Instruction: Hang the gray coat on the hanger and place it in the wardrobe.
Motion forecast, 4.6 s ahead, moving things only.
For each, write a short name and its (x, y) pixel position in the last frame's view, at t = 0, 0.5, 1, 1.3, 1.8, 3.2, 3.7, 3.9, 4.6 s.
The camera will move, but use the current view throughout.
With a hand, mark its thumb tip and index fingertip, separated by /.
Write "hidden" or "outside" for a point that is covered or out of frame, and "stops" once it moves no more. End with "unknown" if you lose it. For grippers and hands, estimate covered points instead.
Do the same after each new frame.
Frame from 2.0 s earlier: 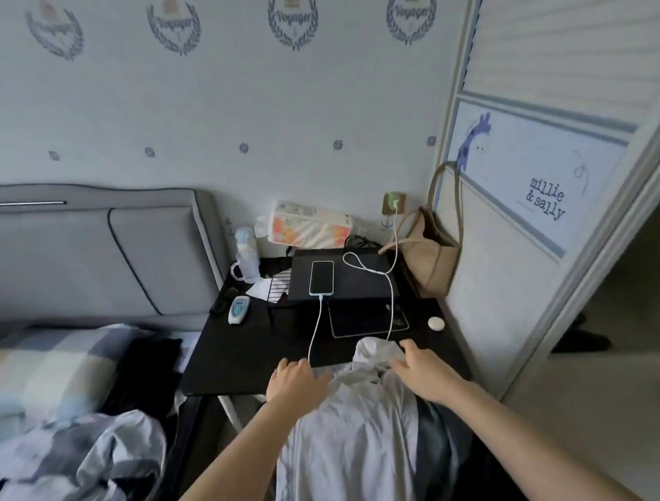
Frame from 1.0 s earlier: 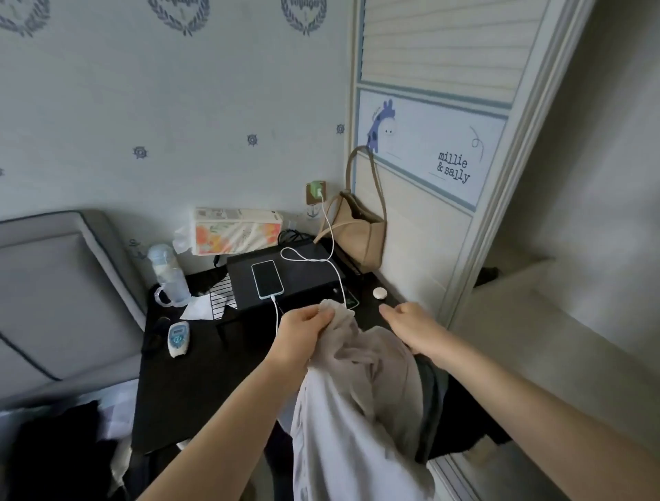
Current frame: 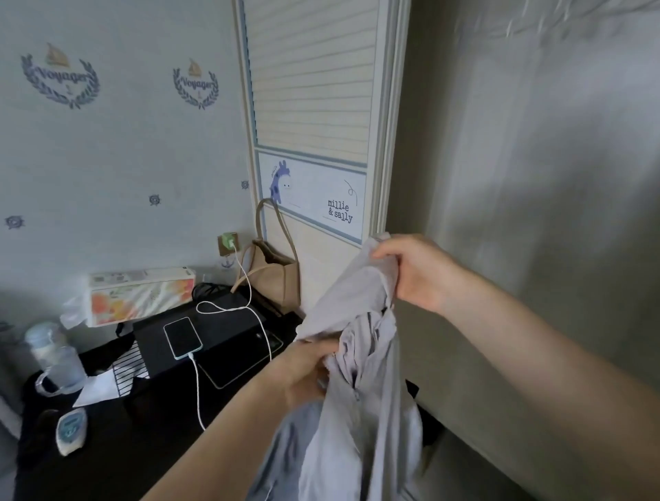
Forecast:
gray zip-up coat: (359, 377) (418, 367) (438, 369) (461, 341) (494, 257) (516, 168) (522, 155) (522, 162) (492, 230)
left hand: (355, 353)/(350, 356) (331, 279)/(336, 268) (400, 303)/(372, 294) (390, 244)/(387, 253) (476, 165)/(460, 168) (548, 78)/(542, 88) (546, 65)/(540, 79) (546, 69)/(542, 83) (518, 139)/(506, 155)
right hand: (369, 259)/(373, 249) (497, 256)/(480, 243) (469, 288)/(488, 245) (556, 273)/(560, 263) (589, 176)/(592, 182) outside outside outside outside

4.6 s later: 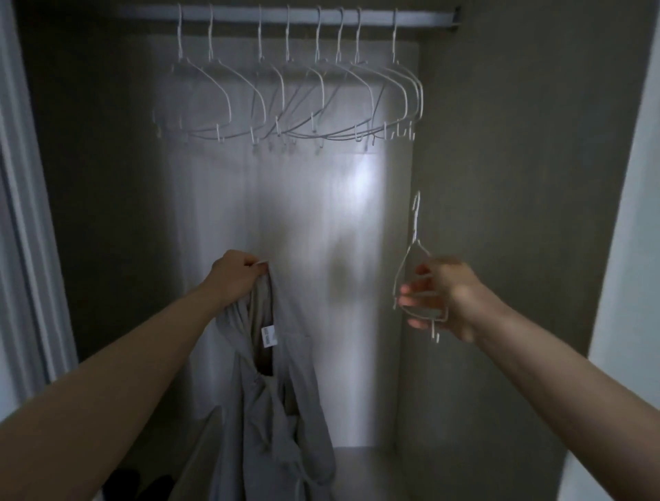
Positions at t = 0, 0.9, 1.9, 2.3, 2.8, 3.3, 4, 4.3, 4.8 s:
gray zip-up coat: (276, 398) (219, 438) (229, 404) (214, 408) (252, 421) (293, 417) (284, 410) (290, 400) (297, 371)
white wire hanger: (419, 277) (269, 340) (294, 259) (292, 259) (276, 289) (292, 269) (286, 257) (302, 248) (296, 238)
left hand: (266, 260)/(258, 282) (226, 295)/(216, 309) (236, 238)/(233, 254) (223, 230)/(232, 230) (222, 274)/(223, 284) (260, 268)/(254, 290) (202, 264)/(206, 279) (223, 257)/(228, 267) (198, 259)/(202, 273)
right hand: (426, 267)/(415, 272) (316, 328)/(310, 353) (336, 358)/(322, 344) (281, 429)/(289, 434) (381, 321)/(355, 306) (345, 276)/(317, 275) (370, 278)/(380, 288) (364, 255)/(380, 274) (377, 264)/(393, 286)

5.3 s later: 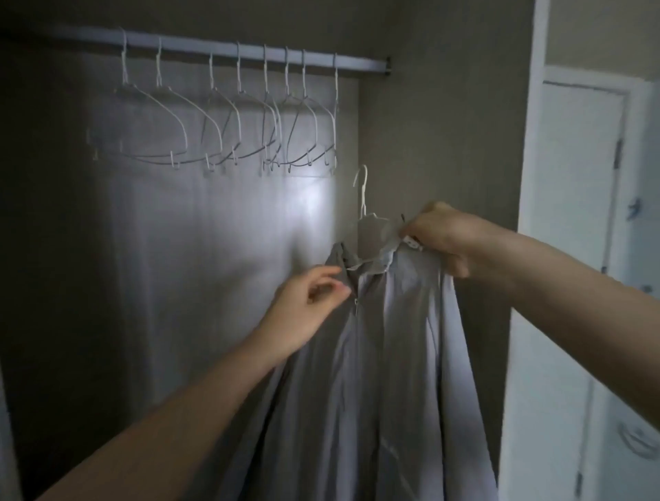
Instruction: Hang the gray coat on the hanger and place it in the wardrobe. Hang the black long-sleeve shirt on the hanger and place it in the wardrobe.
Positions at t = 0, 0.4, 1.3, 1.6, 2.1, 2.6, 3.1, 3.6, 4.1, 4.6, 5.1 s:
gray zip-up coat: (371, 377) (374, 284) (360, 234) (361, 243) (367, 273) (377, 288) stops
white wire hanger: (367, 225) (381, 129) (373, 93) (364, 106) (368, 102) (368, 102) hidden hidden hidden hidden hidden
left hand: (346, 292)/(343, 271) (446, 284)/(411, 224) (354, 200)/(348, 205) (351, 215)/(345, 231) (361, 264)/(353, 263) (324, 369)/(328, 347) unknown
right hand: (397, 237)/(393, 237) (426, 171)/(419, 152) (392, 113)/(390, 100) (381, 131)/(378, 119) (377, 197)/(375, 154) (360, 328)/(354, 294) unknown

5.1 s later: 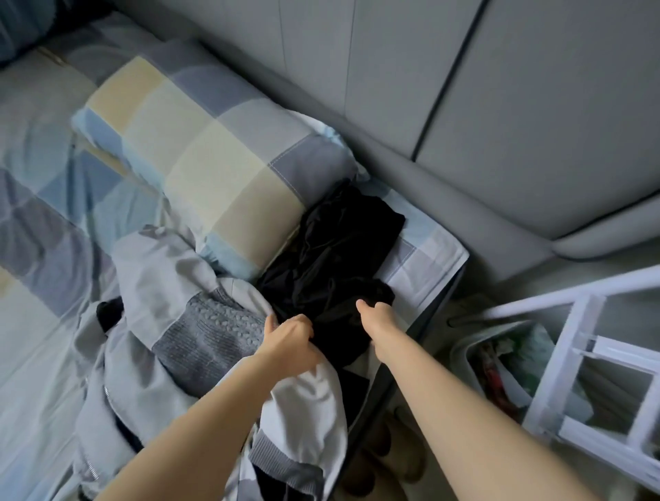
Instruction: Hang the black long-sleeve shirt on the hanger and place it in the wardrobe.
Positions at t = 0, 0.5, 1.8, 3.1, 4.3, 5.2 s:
black long-sleeve shirt: (332, 269) (259, 340) hidden hidden hidden hidden
left hand: (312, 347)/(308, 342) (184, 269)/(191, 256) unknown
right hand: (361, 300)/(374, 305) (318, 52)/(335, 146) unknown

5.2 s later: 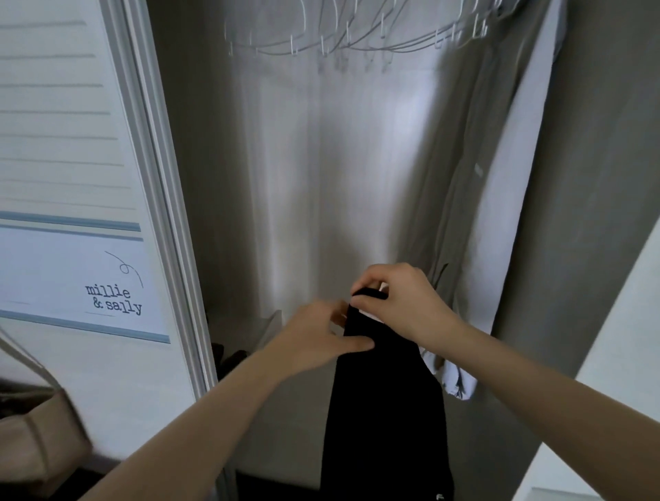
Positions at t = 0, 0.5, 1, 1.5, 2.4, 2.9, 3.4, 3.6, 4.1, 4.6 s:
black long-sleeve shirt: (384, 413) (366, 402) (356, 364) (362, 296) (327, 191) (341, 189) (343, 206) (338, 227) (327, 325) (290, 342)
white wire hanger: hidden hidden outside outside outside outside outside outside (476, 190) (414, 213)
left hand: (372, 341)/(364, 327) (324, 300)/(324, 314) (307, 266)/(286, 286) (322, 194)/(323, 202) (332, 110)/(318, 130) (348, 112)/(329, 132) (351, 121)/(330, 142) (349, 135)/(330, 158) (330, 195)/(323, 218) (295, 226)/(290, 239)
right hand: (352, 298)/(351, 293) (379, 310)/(377, 294) (412, 278)/(421, 278) (422, 219)/(421, 223) outside outside outside outside (521, 153)/(513, 174) (500, 176)/(466, 202)

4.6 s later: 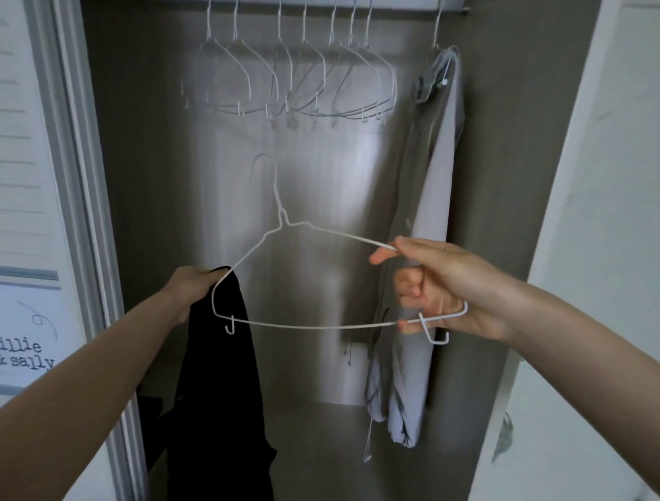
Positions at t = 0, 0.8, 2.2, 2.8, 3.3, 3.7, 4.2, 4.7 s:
black long-sleeve shirt: (219, 398) (220, 389) (244, 389) (270, 404) (297, 404) (324, 414) (322, 398) (337, 394)
white wire hanger: (315, 274) (296, 301) (318, 277) (308, 264) (321, 262) (339, 270) (325, 242) (355, 240)
left hand: (231, 275)/(227, 287) (244, 246)/(248, 248) (253, 230)/(255, 251) (257, 240)/(260, 258) (276, 246)/(273, 263) (303, 258)/(293, 278) (251, 254)/(243, 277) (252, 263)/(249, 280)
right hand: (391, 241)/(369, 261) (348, 305)/(329, 290) (349, 432)/(344, 411) (386, 305)/(388, 314) (386, 270)/(394, 284) (382, 268)/(385, 281) (403, 285)/(406, 280) (427, 271)/(441, 287)

